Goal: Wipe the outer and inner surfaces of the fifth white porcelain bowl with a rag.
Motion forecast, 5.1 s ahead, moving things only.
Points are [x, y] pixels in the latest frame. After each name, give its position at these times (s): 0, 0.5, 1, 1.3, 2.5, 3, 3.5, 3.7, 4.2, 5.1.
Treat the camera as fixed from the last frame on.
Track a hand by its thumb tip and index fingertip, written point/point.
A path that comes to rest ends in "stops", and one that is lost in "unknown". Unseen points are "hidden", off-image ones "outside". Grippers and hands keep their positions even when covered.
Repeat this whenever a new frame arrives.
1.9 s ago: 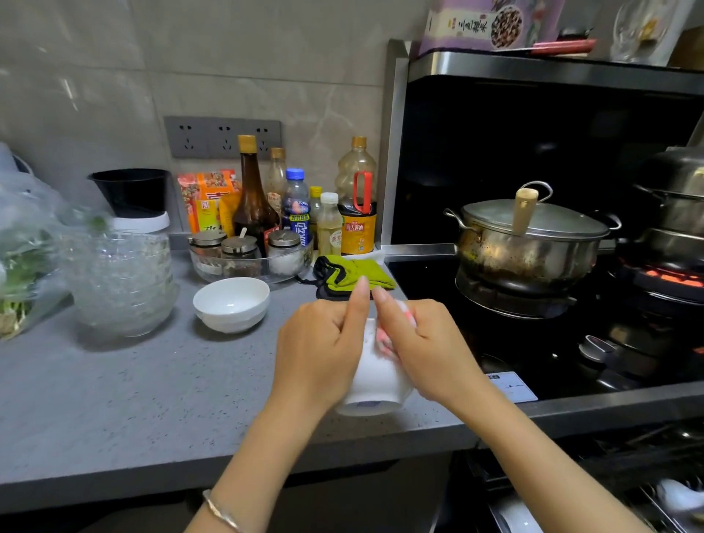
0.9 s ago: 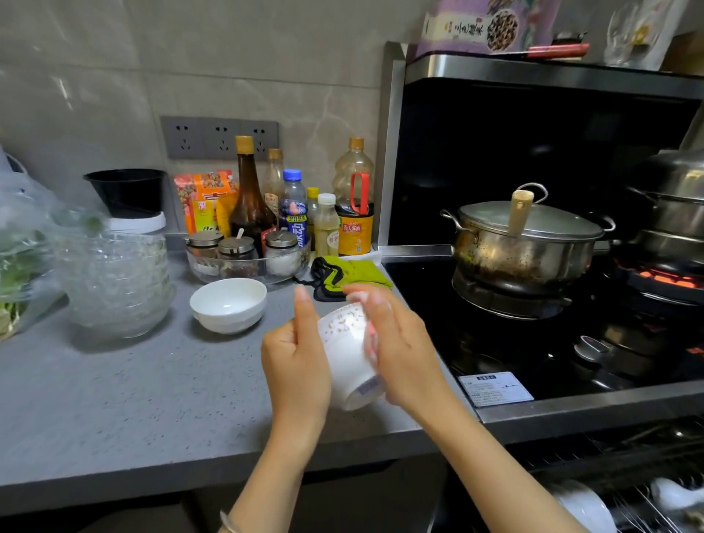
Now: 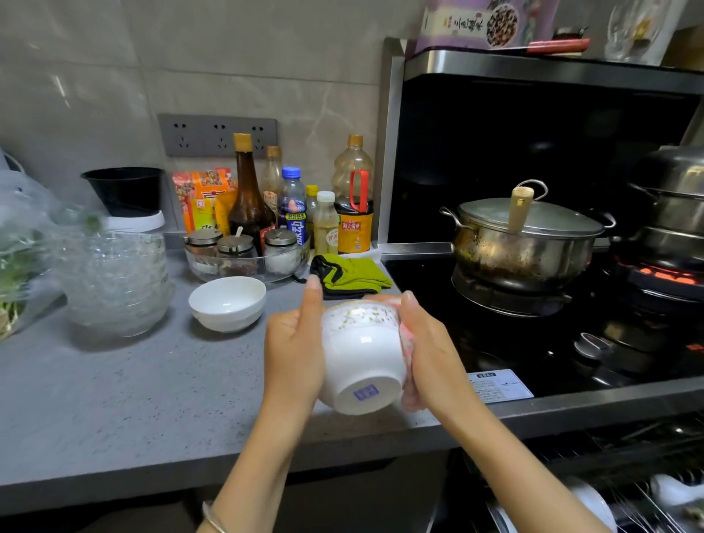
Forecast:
white porcelain bowl with gold-speckled rim: [360, 357] [353, 342] [357, 344] [362, 344] [345, 346] [349, 357] [353, 360] [361, 345] [360, 351] [366, 344]
pink and white striped rag: [408, 357] [391, 351] [408, 351] [417, 354] [372, 365] [373, 363] [375, 361] [356, 382] [358, 379] [360, 373]
left hand: [317, 274]/[325, 336] [298, 282]/[323, 327] [297, 279]/[320, 322] [297, 274]/[360, 308] [316, 336]/[332, 318] [316, 331]/[331, 310] [327, 332]/[338, 315] [336, 337]/[341, 325] [330, 326]/[342, 319] [338, 330]/[343, 313]
right hand: [397, 285]/[361, 305] [391, 287]/[363, 264] [393, 275]/[361, 304] [418, 273]/[395, 349] [356, 411]/[340, 377] [369, 411]/[350, 398] [375, 397]/[354, 383] [344, 396]/[324, 378] [348, 398]/[327, 384] [340, 386]/[327, 372]

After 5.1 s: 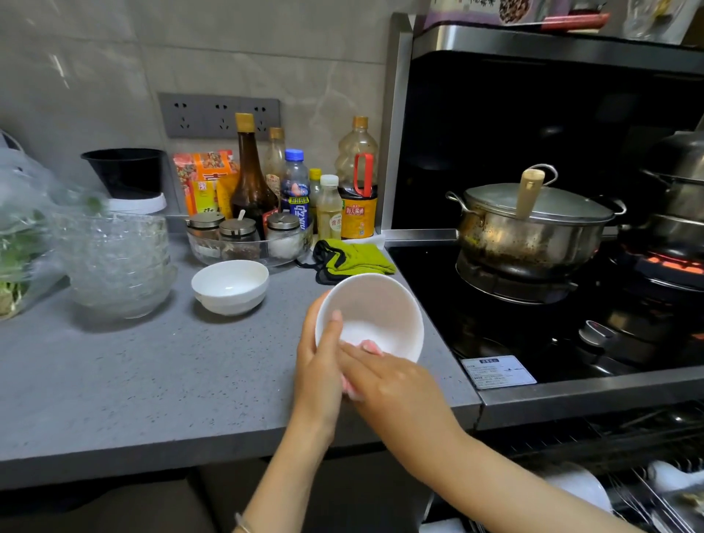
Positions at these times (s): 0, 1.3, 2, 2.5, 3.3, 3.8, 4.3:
white porcelain bowl with gold-speckled rim: [370, 327] [351, 327] [358, 326] [362, 390] [368, 365] [374, 346] [368, 336]
pink and white striped rag: [363, 356] [368, 337] [345, 366] [382, 379] [362, 377] [365, 366] [369, 347]
left hand: [341, 313]/[346, 295] [331, 314]/[333, 290] [326, 302]/[337, 286] [357, 341]/[376, 343] [345, 328]/[364, 330] [342, 320]/[358, 312] [335, 309]/[351, 299]
right hand: [343, 368]/[330, 355] [363, 364]/[346, 361] [339, 374]/[322, 366] [401, 387]/[367, 372] [369, 460]/[345, 400] [380, 438]/[361, 394] [376, 442]/[365, 379]

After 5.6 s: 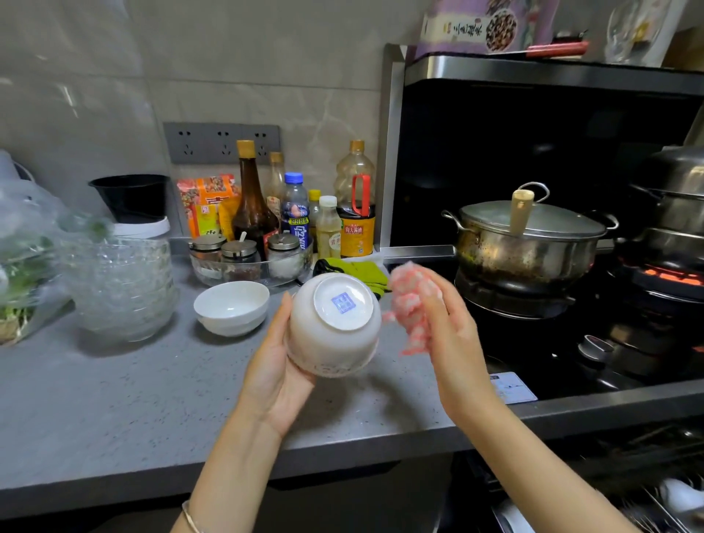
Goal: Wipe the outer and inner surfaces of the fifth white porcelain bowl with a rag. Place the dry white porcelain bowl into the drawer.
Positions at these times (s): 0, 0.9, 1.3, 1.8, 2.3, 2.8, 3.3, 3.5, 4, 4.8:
white porcelain bowl with gold-speckled rim: [334, 325] [324, 313] [329, 308] [346, 325] [312, 340] [451, 375] [695, 485] outside [677, 508] [610, 515]
pink and white striped rag: [410, 307] [342, 299] [348, 297] [391, 313] [409, 371] [403, 374] [397, 376] stops
left hand: [292, 294]/[325, 287] [291, 278]/[319, 270] [304, 284]/[337, 278] [305, 292]/[331, 279] [279, 310]/[298, 299] [448, 341]/[442, 337] [697, 473]/[668, 452] [680, 495]/[670, 495] outside/[597, 487] outside/[585, 519]
right hand: [414, 278]/[400, 269] [352, 336]/[336, 291] [343, 337]/[332, 290] [390, 292]/[368, 272] [403, 367]/[393, 342] [524, 374]/[490, 342] outside/[695, 460] outside [681, 484]/[665, 476] [609, 505]/[598, 489]

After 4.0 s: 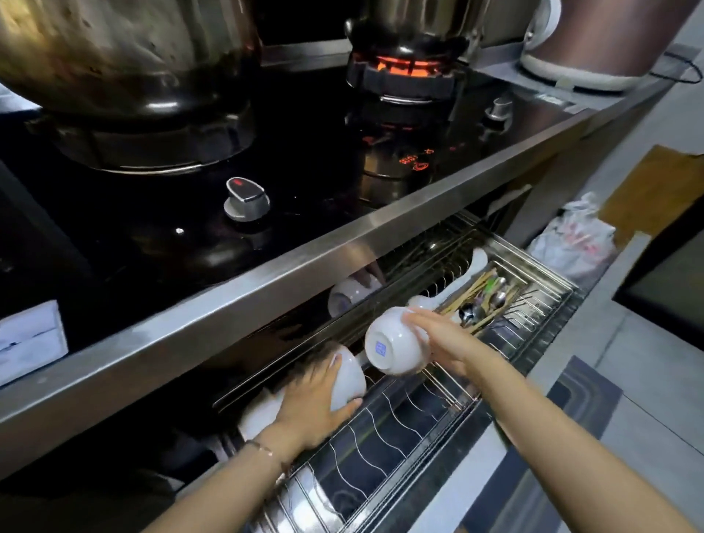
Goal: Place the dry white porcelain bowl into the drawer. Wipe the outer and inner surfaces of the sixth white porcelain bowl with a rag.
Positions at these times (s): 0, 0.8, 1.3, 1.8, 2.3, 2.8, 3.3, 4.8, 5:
white porcelain bowl with gold-speckled rim: [397, 342] [359, 361] [358, 358] [355, 366] [355, 366] [355, 366] [355, 366] hidden hidden
left hand: [361, 402]/[339, 347] [356, 425]/[332, 380] [358, 407]/[343, 351] [359, 397]/[355, 348] outside unknown
right hand: [402, 315]/[391, 312] [354, 355]/[352, 339] [366, 360]/[359, 336] [399, 336]/[384, 315] [131, 395]/[81, 324] outside outside unknown

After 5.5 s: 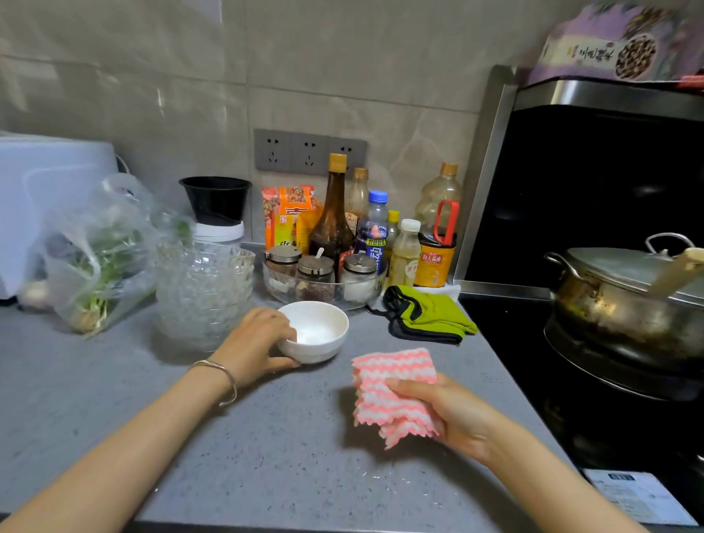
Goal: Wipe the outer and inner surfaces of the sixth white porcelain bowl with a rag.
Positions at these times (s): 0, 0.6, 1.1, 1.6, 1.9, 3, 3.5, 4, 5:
white porcelain bowl with ridged rim and grey flower: [311, 332] [398, 347] [465, 384] [455, 386] [461, 394] [485, 438] [464, 414] [458, 414] [479, 432]
pink and white striped rag: [394, 393] [457, 338] [513, 354] [476, 354] [484, 355] [510, 399] [477, 369] [468, 365] [517, 410]
left hand: [298, 364]/[289, 348] [420, 351]/[412, 325] [439, 317]/[454, 364] [440, 326]/[460, 372] [444, 334]/[463, 382] [524, 356]/[469, 431] [452, 353]/[463, 440] [448, 350]/[458, 425] [461, 338]/[455, 437]
right hand: [385, 391]/[375, 389] [466, 310]/[432, 300] [559, 338]/[483, 309] [528, 353]/[491, 307] [541, 348]/[488, 315] [554, 355]/[549, 441] [533, 383]/[488, 335] [520, 376]/[479, 337] [600, 364]/[509, 393]

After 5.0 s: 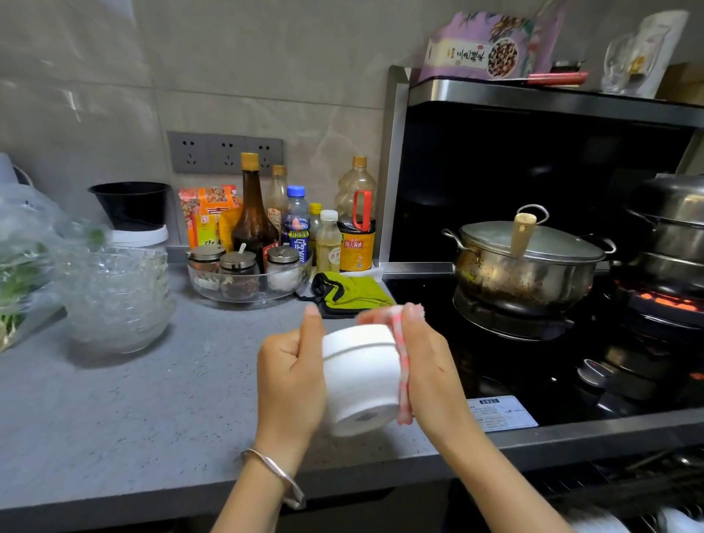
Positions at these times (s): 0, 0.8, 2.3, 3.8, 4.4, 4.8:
white porcelain bowl with ridged rim and grey flower: [361, 379] [341, 375] [355, 373] [342, 381] [346, 392] [354, 402]
pink and white striped rag: [403, 360] [351, 337] [384, 334] [355, 344] [349, 349] [413, 397]
left hand: [319, 299]/[313, 376] [314, 309]/[345, 374] [297, 307]/[325, 371] [312, 305]/[337, 375] [321, 313]/[353, 381] [296, 319]/[322, 379]
right hand: [411, 303]/[358, 337] [347, 328]/[330, 295] [396, 311]/[361, 285] [358, 340]/[344, 299] [350, 339]/[330, 316] [402, 319]/[410, 397]

